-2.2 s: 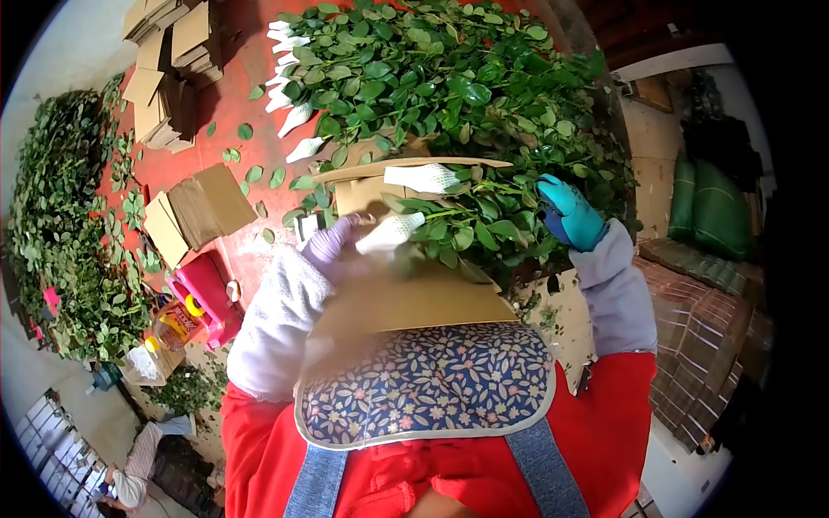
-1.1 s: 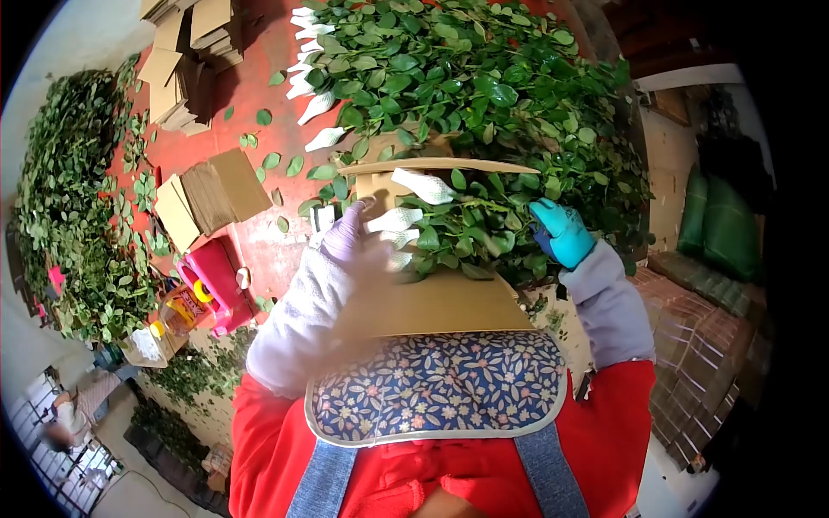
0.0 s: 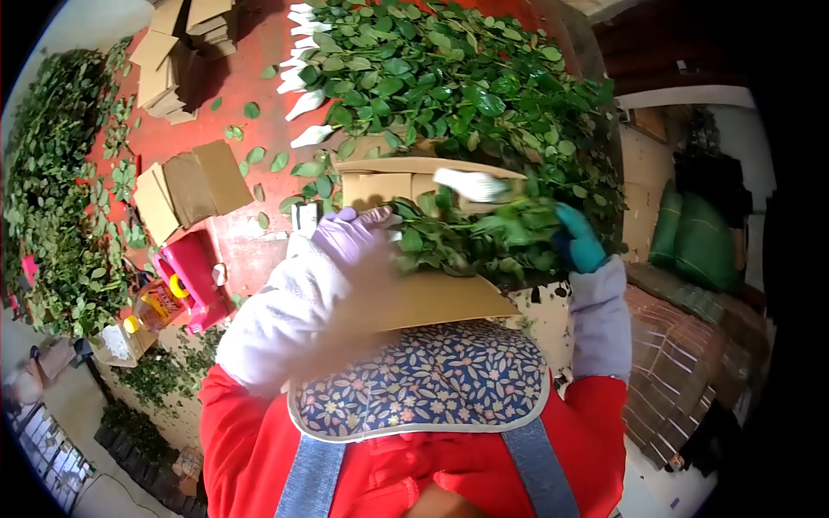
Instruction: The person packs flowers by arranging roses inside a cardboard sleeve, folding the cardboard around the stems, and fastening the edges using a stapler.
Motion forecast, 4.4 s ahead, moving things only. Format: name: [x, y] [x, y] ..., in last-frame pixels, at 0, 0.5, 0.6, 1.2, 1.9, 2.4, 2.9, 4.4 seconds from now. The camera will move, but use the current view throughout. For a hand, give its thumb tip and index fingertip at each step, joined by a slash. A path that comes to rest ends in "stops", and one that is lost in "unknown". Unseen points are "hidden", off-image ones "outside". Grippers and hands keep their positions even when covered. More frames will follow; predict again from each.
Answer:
leafy peach rose stem: [521, 211] [732, 264] [633, 218] [447, 201] [467, 205] hidden hidden hidden
leafy rose stem with white netted bud: hidden hidden hidden hidden [432, 124] [420, 117] outside hidden
left hand: [382, 266]/[389, 238] [378, 265]/[388, 233] [370, 261]/[380, 230] [380, 267]/[397, 216] [370, 265]/[380, 215] [402, 277]/[406, 213] [408, 283]/[426, 213] [387, 264]/[418, 197]
right hand: [559, 212]/[547, 202] [710, 270]/[709, 260] [671, 241]/[654, 225] [498, 208]/[490, 198] [527, 222]/[514, 193] [430, 119]/[424, 112] [639, 45]/[625, 31] [513, 207]/[507, 198]

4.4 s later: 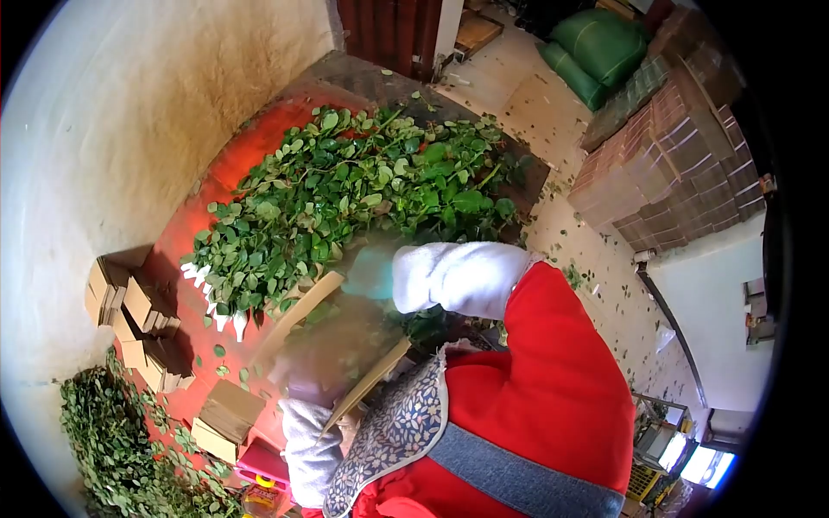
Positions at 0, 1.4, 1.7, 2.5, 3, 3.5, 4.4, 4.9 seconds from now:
leafy peach rose stem: hidden [233, 240] [179, 236] [341, 345] [339, 338] [329, 354] [328, 348] [343, 328]
white mesh bud sleeve: hidden hidden [124, 301] [299, 401] [283, 391] [281, 387] [277, 377] [302, 350]
left hand: [349, 386]/[323, 338] [355, 405]/[322, 362] [353, 406]/[319, 358] [342, 383]/[324, 364] [338, 374]/[318, 359] [348, 388]/[328, 376] [353, 394]/[327, 364] [355, 379]/[325, 349]
right hand: [372, 289]/[366, 286] [256, 214]/[248, 217] [220, 203]/[203, 202] [382, 303]/[354, 304] [363, 331]/[350, 321] [333, 359]/[291, 357] [336, 348]/[326, 345] [348, 325]/[325, 315]

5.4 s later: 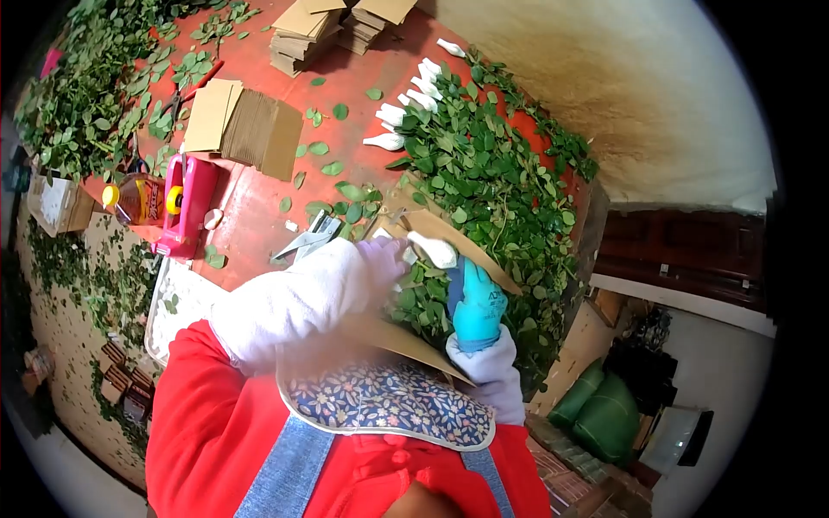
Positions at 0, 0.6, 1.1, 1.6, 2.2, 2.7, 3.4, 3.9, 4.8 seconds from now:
leafy peach rose stem: [453, 275] [438, 266] [434, 260] [430, 258] [434, 263] [432, 263] [444, 266] stops
white mesh bud sleeve: [434, 250] [415, 244] hidden hidden hidden hidden hidden hidden hidden
bunch of white mesh bud sleeves: hidden hidden [396, 242] [349, 226] [340, 239] [362, 269] [360, 291] [250, 311] hidden
left hand: [378, 303]/[406, 265] [406, 250]/[401, 239] [371, 237]/[372, 226] [346, 206]/[342, 205] [353, 249]/[346, 241] [335, 262]/[329, 264] [337, 280]/[343, 267] [266, 278]/[270, 264] [384, 283]/[394, 275]
right hand: [453, 303]/[457, 271] [438, 269]/[443, 246] [432, 274]/[437, 261] [430, 276]/[432, 266] [421, 292]/[424, 280] [417, 300]/[422, 293] [397, 310]/[404, 308] [400, 314]/[400, 312] [405, 291]/[412, 287]

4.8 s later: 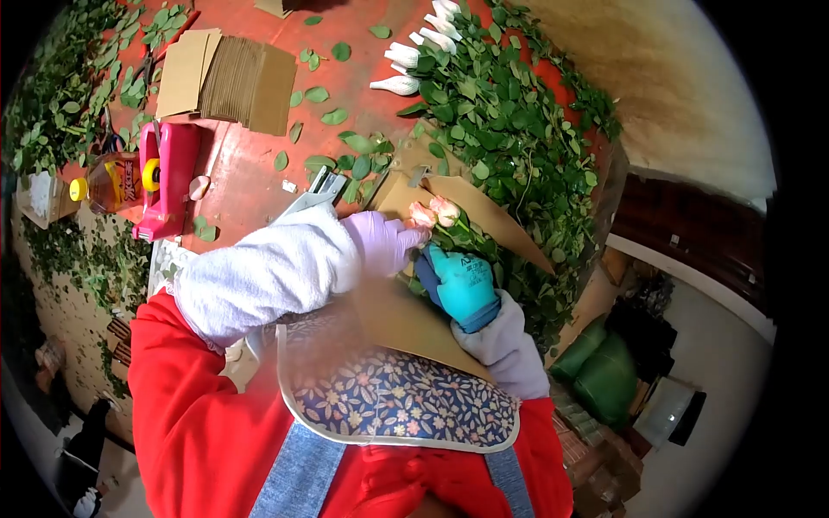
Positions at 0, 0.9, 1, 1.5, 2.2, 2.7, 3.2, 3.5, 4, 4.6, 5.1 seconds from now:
leafy peach rose stem: [468, 233] [468, 233] [468, 233] [468, 233] [446, 221] [468, 234] [455, 212] [441, 208] stops
left hand: [400, 254]/[411, 245] [400, 262]/[404, 244] [401, 264]/[405, 249] [391, 263]/[405, 245] [386, 261]/[413, 237] [388, 270]/[409, 235] [384, 269]/[409, 237] [388, 267]/[409, 234] [395, 242]/[418, 226] [332, 242]/[352, 235] [307, 253]/[318, 247]
right hand: [423, 262]/[431, 256] [442, 248]/[451, 233] [440, 248]/[449, 231] [435, 246]/[441, 239] [453, 243]/[467, 217] [474, 245]/[473, 226] [463, 228]/[465, 212] [454, 243]/[461, 223] [433, 233]/[445, 201] [436, 221]/[442, 194] [432, 228]/[433, 200]

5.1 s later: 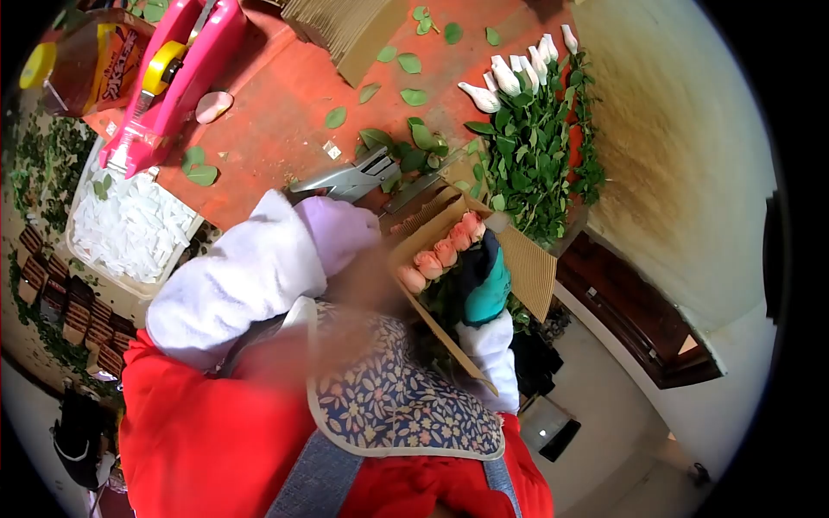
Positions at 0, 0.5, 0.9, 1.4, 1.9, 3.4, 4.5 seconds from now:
leafy peach rose stem: [477, 232] [480, 237] [478, 238] [498, 256] [498, 256] hidden hidden
leafy peach rose stem: hidden hidden hidden hidden hidden [574, 166] [573, 255]
left hand: [354, 249]/[368, 245] [340, 256]/[355, 253] [405, 272]/[431, 262] [449, 265]/[477, 247] [462, 270]/[486, 240] [472, 283]/[479, 245] [495, 293]/[516, 276]
right hand: [466, 254]/[478, 230] [467, 262]/[488, 233] [466, 266]/[487, 240] [477, 277]/[484, 262] [473, 276]/[478, 266] [579, 177]/[583, 169] [594, 316]/[610, 311]

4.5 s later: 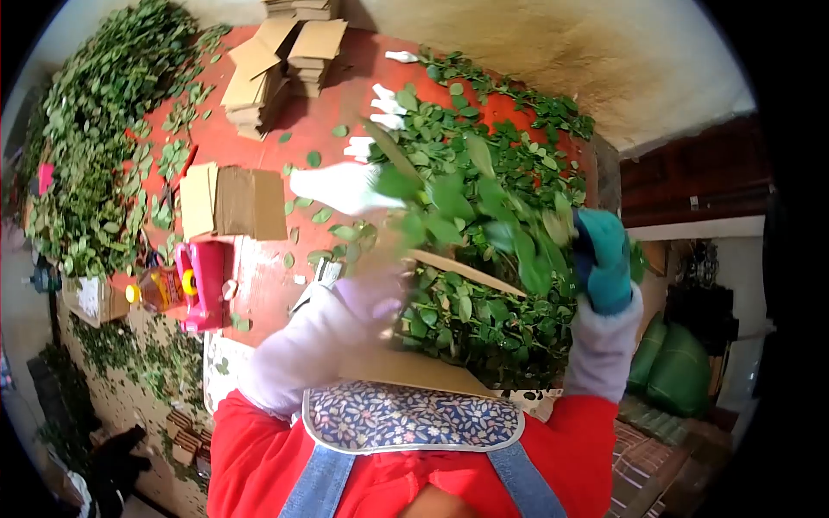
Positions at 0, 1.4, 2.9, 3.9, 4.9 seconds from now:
leafy peach rose stem: [460, 214] [464, 299] [426, 291] [419, 289] [425, 296]
left hand: [403, 303]/[415, 277] [387, 324]/[402, 297] [386, 333]/[405, 297] [354, 282]/[369, 273] [400, 303]/[405, 291]
right hand: [580, 236]/[575, 213] [534, 330]/[526, 318] [423, 295]/[423, 281] [420, 288]/[422, 278] [413, 324]/[418, 318]

